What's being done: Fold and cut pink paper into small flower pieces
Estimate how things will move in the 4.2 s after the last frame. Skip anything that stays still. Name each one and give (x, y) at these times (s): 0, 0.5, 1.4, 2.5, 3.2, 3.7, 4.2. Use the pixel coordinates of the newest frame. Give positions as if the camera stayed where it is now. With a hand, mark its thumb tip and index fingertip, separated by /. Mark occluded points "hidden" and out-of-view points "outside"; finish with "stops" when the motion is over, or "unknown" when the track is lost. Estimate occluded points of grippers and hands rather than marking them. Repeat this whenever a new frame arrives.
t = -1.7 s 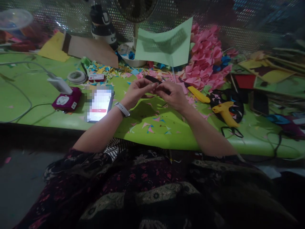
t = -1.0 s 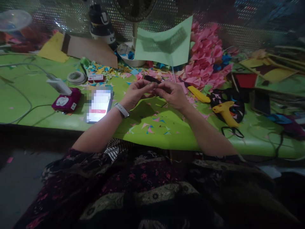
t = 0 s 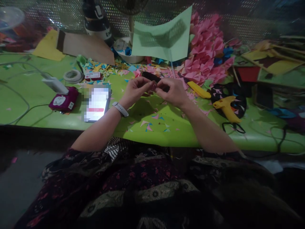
left hand: (156, 82)/(152, 84) (155, 78)/(150, 84) (160, 96)/(156, 91) (156, 89)/(151, 83) (152, 92)/(158, 76) (153, 84)/(154, 75) (150, 81)/(150, 79)
right hand: (155, 90)/(156, 90) (154, 89)/(158, 88) (157, 90)/(156, 84) (154, 86)/(155, 79) (153, 88)/(153, 77) (156, 82)/(155, 74) (156, 84)/(155, 75)

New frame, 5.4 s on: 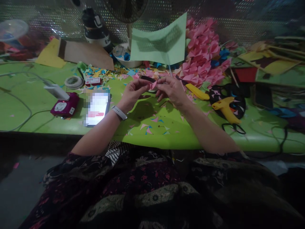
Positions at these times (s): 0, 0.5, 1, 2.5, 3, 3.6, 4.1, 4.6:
right hand: (153, 84)/(156, 85) (154, 91)/(156, 88) (155, 90)/(154, 87) (155, 89)/(151, 87) (157, 88)/(150, 83) (155, 90)/(150, 87) (156, 85)/(151, 84) (160, 76)/(158, 76)

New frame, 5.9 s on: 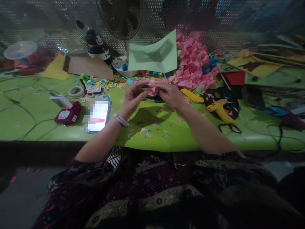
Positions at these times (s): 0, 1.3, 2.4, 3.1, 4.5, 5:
small pink and green paper flower: (152, 90) (151, 94) (151, 97) (151, 97) (150, 93) (148, 93)
left hand: (148, 91)/(148, 85) (149, 96)/(151, 93) (147, 98)/(150, 97) (150, 98)/(149, 99) (146, 94)/(146, 95) unknown
right hand: (155, 91)/(148, 89) (158, 92)/(149, 92) (155, 96)/(149, 96) (154, 99)/(147, 99) (153, 94)/(149, 93) (152, 95)/(148, 96)

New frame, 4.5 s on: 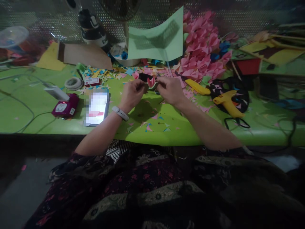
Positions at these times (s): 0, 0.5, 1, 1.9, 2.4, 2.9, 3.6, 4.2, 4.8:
right hand: (155, 84)/(151, 83) (154, 86)/(150, 87) (154, 87)/(149, 84) (156, 84)/(150, 84) (153, 88)/(147, 87) (156, 82)/(151, 82) (153, 81)/(153, 84) (156, 83)/(148, 73) (155, 86)/(149, 86)

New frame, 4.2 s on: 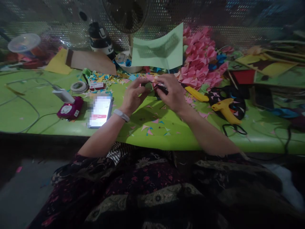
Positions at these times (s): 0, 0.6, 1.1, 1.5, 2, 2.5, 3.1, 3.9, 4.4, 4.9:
small pink and green paper flower: (151, 86) (152, 88) (152, 88) (154, 87) (157, 103) stops
black stapler: (158, 90) (158, 90) (158, 90) (158, 90) (158, 90) (157, 87) (161, 82) stops
left hand: (149, 90)/(150, 90) (151, 93)/(152, 92) (152, 93)/(153, 94) (151, 90)/(152, 87) (144, 91)/(144, 88) (145, 99)/(146, 99) (145, 98)/(147, 97) (138, 90)/(140, 89) (146, 90)/(147, 90) (154, 96)/(154, 94)
right hand: (158, 89)/(151, 81) (156, 92)/(151, 92) (157, 93)/(152, 94) (157, 91)/(154, 92) (163, 93)/(164, 93) (160, 93)/(160, 88) (170, 82)/(170, 75) (176, 103)/(174, 101) (170, 99)/(171, 99) (166, 96)/(163, 96)

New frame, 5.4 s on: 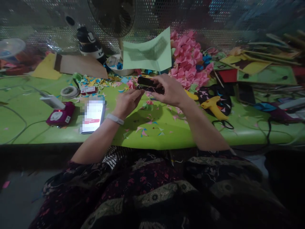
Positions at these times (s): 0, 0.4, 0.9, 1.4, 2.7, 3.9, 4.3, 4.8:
thin pink paper strip: (147, 89) (150, 88) (149, 87) (146, 83) (144, 86) (146, 83) stops
thin blue pen-like tool: (157, 100) (157, 100) (157, 100) (155, 99) (149, 92) stops
left hand: (144, 94)/(144, 93) (144, 88)/(148, 90) (148, 92)/(150, 95) (144, 91)/(145, 92) stops
right hand: (153, 92)/(149, 80) (153, 85)/(146, 80) (154, 85)/(145, 80) (157, 99)/(154, 98) (147, 90)/(152, 98) (143, 92)/(150, 97) (142, 94)/(149, 98) (145, 96)/(149, 98)

